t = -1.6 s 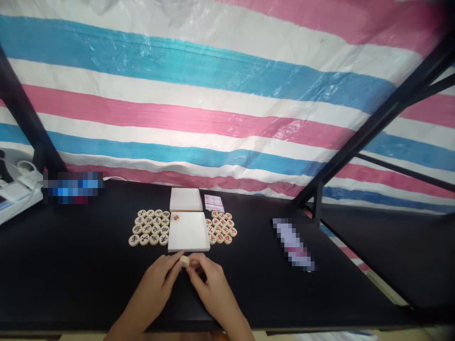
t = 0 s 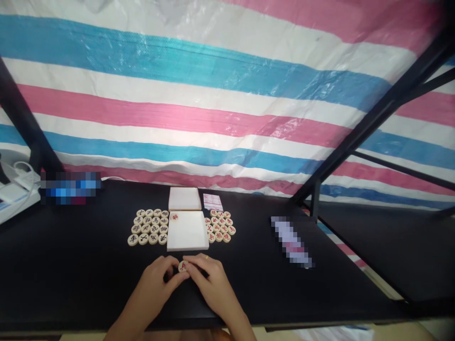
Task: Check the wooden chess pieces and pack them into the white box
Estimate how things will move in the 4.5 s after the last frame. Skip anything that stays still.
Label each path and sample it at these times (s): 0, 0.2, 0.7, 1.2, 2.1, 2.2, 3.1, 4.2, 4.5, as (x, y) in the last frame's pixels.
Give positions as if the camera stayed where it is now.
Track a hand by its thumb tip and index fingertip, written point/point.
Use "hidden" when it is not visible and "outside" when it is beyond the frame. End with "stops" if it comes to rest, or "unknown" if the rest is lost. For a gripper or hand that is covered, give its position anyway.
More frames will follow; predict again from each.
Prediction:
round wooden chess piece with red character: (183, 267) (187, 264) (186, 217) (182, 216) stops
round wooden chess piece with red character: (213, 214) (213, 214) (213, 214) (213, 214) (213, 207) (217, 207) (186, 266) (185, 272) (185, 264)
left hand: (184, 270)/(182, 273) (182, 270)/(183, 259) (178, 268)/(187, 250) (177, 269)/(186, 252) (176, 267)/(184, 254) (177, 267)/(185, 257) (183, 268)/(191, 268) (176, 270)/(185, 273) (181, 267)/(186, 254)
right hand: (186, 265)/(180, 261) (190, 263)/(186, 260) (189, 215)/(189, 217) (184, 227)/(180, 226) (213, 209)/(212, 207) (212, 210)/(208, 205) (185, 273)/(183, 258) (192, 273)/(184, 274) (189, 265)/(186, 259)

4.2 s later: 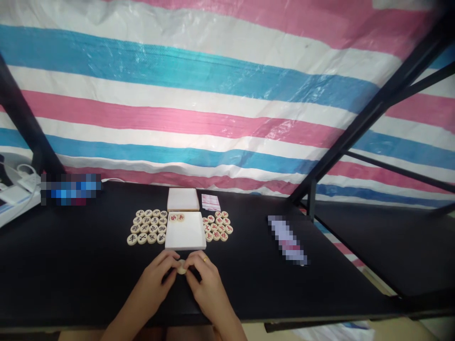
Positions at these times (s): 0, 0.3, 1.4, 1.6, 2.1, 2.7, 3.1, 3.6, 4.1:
round wooden chess piece with red character: (182, 268) (182, 260) (188, 246) (192, 220) (190, 216) stops
round wooden chess piece with red character: (225, 215) (225, 215) (225, 215) (225, 215) (225, 215) (228, 213) (230, 211) (225, 210) (182, 260)
left hand: (174, 267)/(182, 269) (179, 264)/(184, 252) (173, 260)/(180, 246) (174, 261)/(183, 247) (174, 262)/(183, 249) (173, 262)/(181, 249) (173, 262)/(182, 251) (174, 261)/(182, 252) (178, 262)/(184, 260)
right hand: (189, 270)/(182, 271) (187, 261)/(183, 256) (192, 249)/(189, 247) (194, 223)/(192, 223) (194, 216)/(196, 218) (214, 213)/(207, 210) (233, 214)/(227, 212) (224, 214)/(224, 207) (184, 269)/(181, 258)

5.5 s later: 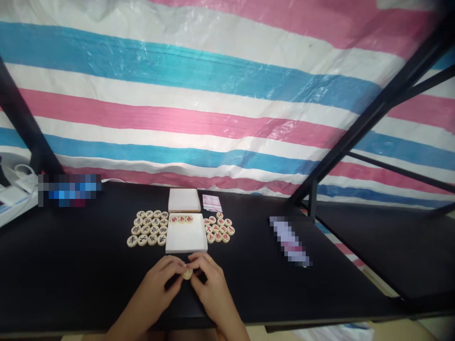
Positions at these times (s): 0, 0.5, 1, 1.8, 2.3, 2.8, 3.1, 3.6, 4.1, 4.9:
round wooden chess piece with red character: (187, 272) (182, 263) (200, 231) (196, 220) stops
round wooden chess piece with red character: (220, 216) (220, 216) (220, 216) (220, 216) (230, 213) (188, 263) (185, 265) (186, 272) (184, 263) (186, 265)
left hand: (180, 275)/(188, 278) (181, 267)/(184, 259) (175, 266)/(184, 252) (177, 268)/(185, 253) (177, 268)/(186, 252) (182, 272)/(188, 266) (179, 267)/(187, 261) (179, 272)/(189, 271) (179, 266)/(184, 259) (182, 266)/(187, 274)
right hand: (192, 275)/(186, 276) (188, 272)/(184, 259) (200, 235)/(198, 232) (226, 212)/(222, 212) (229, 212)/(227, 211) (184, 266)/(190, 272) (184, 267)/(185, 265) (188, 273)/(186, 273) (184, 272)/(182, 264) (187, 270)/(185, 262)

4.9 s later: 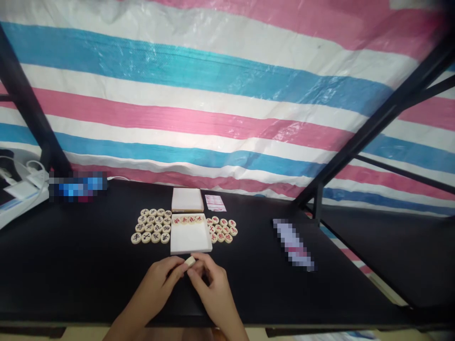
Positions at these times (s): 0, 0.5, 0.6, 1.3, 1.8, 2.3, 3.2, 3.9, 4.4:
round wooden chess piece with red character: (190, 261) (190, 265) (190, 265) (195, 242) (179, 229) stops
round wooden chess piece with red character: (215, 220) (215, 220) (215, 220) (215, 220) (215, 220) (215, 220) (211, 222) (187, 262) (188, 260)
left hand: (185, 263)/(190, 271) (182, 268)/(188, 268) (183, 270)/(188, 274) (177, 260)/(182, 253) (178, 264)/(188, 253) (178, 264)/(185, 252) (179, 263)/(186, 254) (185, 263)/(188, 272) (185, 263)/(191, 260)
right hand: (190, 267)/(189, 259) (194, 267)/(187, 265) (196, 266)/(188, 266) (194, 245)/(194, 242) (180, 232)/(178, 233) (224, 218)/(216, 215) (213, 230)/(209, 223) (186, 269)/(187, 264) (189, 263)/(185, 259)

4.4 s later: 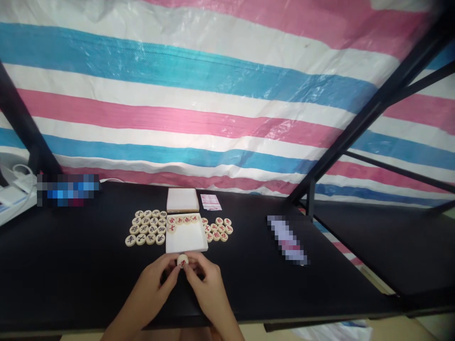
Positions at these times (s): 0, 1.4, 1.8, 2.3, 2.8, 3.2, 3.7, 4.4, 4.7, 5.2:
round wooden chess piece with red character: (183, 260) (181, 264) (181, 260) (181, 262) (180, 264) (181, 261) (182, 259) (181, 227) stops
left hand: (180, 264)/(186, 260) (178, 261)/(179, 280) (178, 261)/(181, 275) (177, 266)/(185, 254) (176, 267)/(184, 260) (177, 268)/(183, 258) (175, 265)/(180, 254) (175, 268)/(183, 260) stops
right hand: (184, 264)/(180, 260) (186, 263)/(180, 273) (184, 267)/(177, 257) (186, 269)/(181, 265) (190, 268)/(183, 268) (186, 269)/(182, 267) (188, 264)/(182, 257) (185, 232)/(178, 231) (219, 218)/(211, 213) (234, 221)/(232, 221)

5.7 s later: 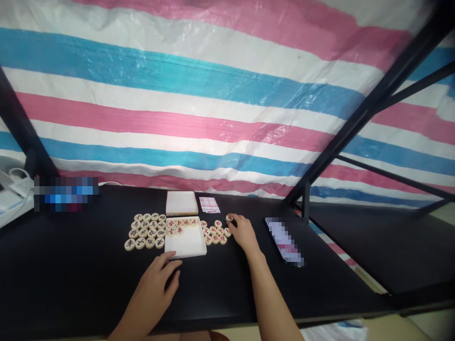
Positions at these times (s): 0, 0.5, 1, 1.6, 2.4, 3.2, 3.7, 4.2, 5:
round wooden chess piece with red character: (230, 218) (185, 274) (185, 271) (185, 271) (185, 276) (188, 273) (184, 272) (184, 280) (185, 273)
left hand: (175, 270)/(183, 263) (180, 270)/(186, 270) (179, 276)/(185, 274) (182, 271)/(185, 278) (179, 268)/(178, 292) (178, 279)/(187, 273) (179, 269)/(185, 273) (181, 272)/(188, 277) (177, 276)/(181, 276)
right hand: (232, 221)/(229, 216) (191, 280)/(182, 275) (192, 275)/(187, 270) (187, 278)/(185, 270) (184, 278)/(182, 278) (194, 274)/(186, 273) (185, 282)/(182, 266) (187, 273)/(184, 282) (189, 279)/(183, 271)

